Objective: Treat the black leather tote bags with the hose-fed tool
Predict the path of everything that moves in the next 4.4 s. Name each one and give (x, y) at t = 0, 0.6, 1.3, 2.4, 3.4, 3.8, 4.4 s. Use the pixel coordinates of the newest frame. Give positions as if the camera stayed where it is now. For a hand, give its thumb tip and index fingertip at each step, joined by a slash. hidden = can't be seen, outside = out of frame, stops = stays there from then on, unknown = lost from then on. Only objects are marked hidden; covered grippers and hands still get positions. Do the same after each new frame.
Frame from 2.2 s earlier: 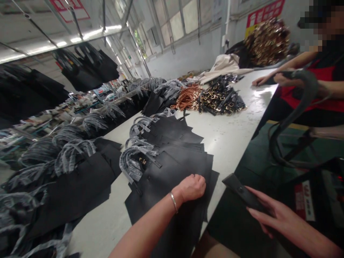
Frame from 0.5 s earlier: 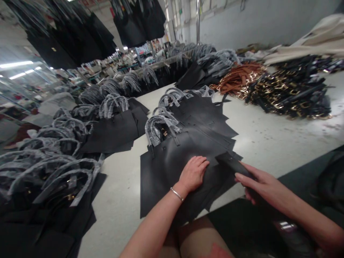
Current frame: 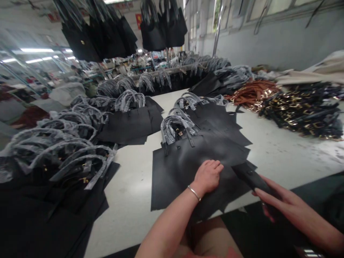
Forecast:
black hose-fed nozzle tool: (258, 183) (278, 205) (261, 179) (271, 178) (255, 168) (251, 174) (215, 146)
left hand: (220, 171)/(222, 170) (212, 185)/(212, 187) (225, 167)/(226, 166) (235, 162)/(234, 164) (223, 160)/(225, 162) (221, 162)/(224, 164) (210, 165)/(209, 156)
right hand: (251, 188)/(250, 177) (272, 207)/(270, 192) (252, 175)/(249, 177) (266, 179)/(264, 173) (251, 166)/(248, 161) (246, 171)/(242, 166) (207, 142)/(207, 143)

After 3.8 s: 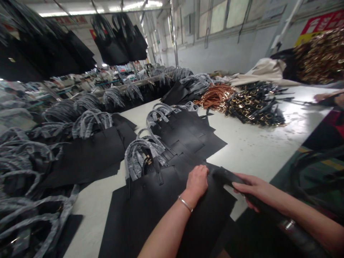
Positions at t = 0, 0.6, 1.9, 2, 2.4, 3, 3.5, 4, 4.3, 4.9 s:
black hose-fed nozzle tool: (235, 181) (195, 160) (186, 164) (186, 166) (189, 150) (183, 142) (193, 179) (188, 177) (187, 178) (182, 188)
left hand: (205, 173)/(208, 174) (195, 182)/(192, 170) (197, 186)/(192, 174) (197, 186)/(192, 173) (197, 185)/(192, 174) (198, 187)/(193, 173) (177, 211)/(174, 195) (177, 213)/(175, 197) (177, 213)/(166, 193) (206, 224)/(186, 199)
right hand: (230, 181)/(225, 173) (186, 157)/(187, 158) (178, 164)/(182, 166) (178, 167)/(181, 167) (181, 148)/(184, 150) (177, 139)/(178, 138) (184, 181)/(186, 171) (180, 174)/(183, 176) (176, 178)/(179, 176) (169, 189)/(171, 179)

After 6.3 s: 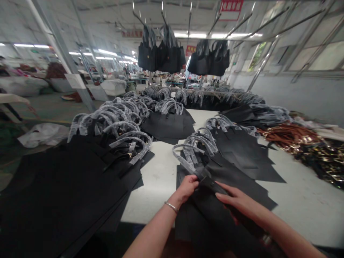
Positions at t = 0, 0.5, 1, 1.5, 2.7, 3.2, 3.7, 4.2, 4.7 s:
black hose-fed nozzle tool: (219, 193) (213, 203) (205, 209) (206, 216) (204, 214) (199, 208) (195, 203) hidden hidden
left hand: (203, 186)/(206, 185) (196, 187)/(193, 188) (194, 188)/(194, 190) (189, 203)/(192, 202) (195, 193)/(197, 191) (194, 192)/(197, 190) (193, 192)/(196, 189) (194, 189)/(198, 183) (193, 186)/(198, 184)
right hand: (213, 191)/(210, 180) (215, 207)/(210, 193) (202, 214)/(198, 197) (205, 220)/(200, 203) (202, 218)/(199, 206) (195, 212)/(194, 203) (191, 208)/(190, 198) unknown

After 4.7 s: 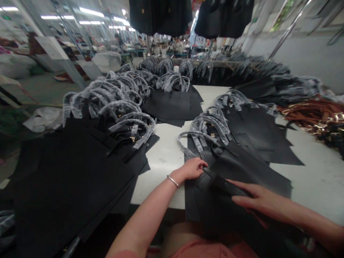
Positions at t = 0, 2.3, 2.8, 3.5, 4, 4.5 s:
black hose-fed nozzle tool: hidden outside (318, 212) (277, 209) (235, 191) (267, 170)
black leather tote bag: (239, 195) (241, 194) outside (244, 218) (236, 211) (241, 212)
left hand: (203, 170)/(209, 168) (220, 156)/(222, 148) (285, 119)/(283, 117) (212, 176)/(215, 173) (218, 204)/(220, 206) (232, 200)/(231, 191)

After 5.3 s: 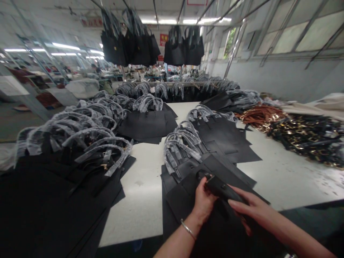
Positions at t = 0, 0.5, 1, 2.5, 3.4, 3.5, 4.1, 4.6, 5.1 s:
black hose-fed nozzle tool: (228, 193) (228, 191) (224, 201) (222, 195) (214, 196) (217, 187) (208, 186) (203, 180) (221, 172)
black leather tote bag: (212, 215) (213, 218) (212, 214) (211, 222) (209, 221) (209, 221) (210, 209) (210, 209) (216, 204)
left hand: (222, 192)/(215, 178) (213, 193)/(209, 179) (200, 197)/(197, 185) (199, 191)/(203, 191) (196, 188)/(201, 191) (195, 186)/(199, 188) (187, 186)/(186, 173) (187, 187)/(186, 173) (190, 188)/(197, 178)
right hand: (227, 198)/(222, 184) (226, 202)/(221, 184) (223, 207)/(217, 187) (221, 202)/(216, 185) (213, 204)/(209, 186) (213, 193)/(212, 177) (201, 188)/(201, 179) (200, 182)/(198, 174) (220, 173)/(221, 178)

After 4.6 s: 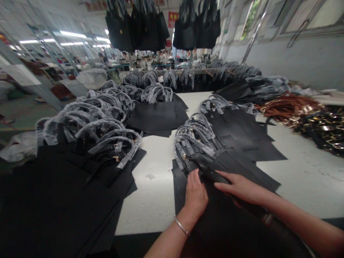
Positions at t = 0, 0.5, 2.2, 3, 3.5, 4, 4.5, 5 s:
black hose-fed nozzle tool: (220, 180) (243, 173) (268, 192) (296, 218) (324, 232) (312, 204) (279, 192) (258, 177)
black leather tote bag: (228, 211) (235, 207) (231, 197) (153, 169) stops
black leather tote bag: hidden hidden hidden (223, 187) (224, 187) (226, 189) (241, 211) (236, 206)
left hand: (201, 185)/(200, 170) (204, 186)/(212, 176) (195, 164)/(202, 156) (210, 175)/(211, 162) (221, 183)/(223, 169) (222, 187)/(225, 172) (242, 217)/(241, 194) (247, 226)/(246, 199)
right hand: (217, 182)/(214, 172) (242, 174)/(241, 179) (268, 200)/(265, 183) (290, 220)/(284, 203) (317, 224)/(303, 220) (305, 195)/(296, 193) (270, 188)/(264, 178) (246, 167)/(245, 173)

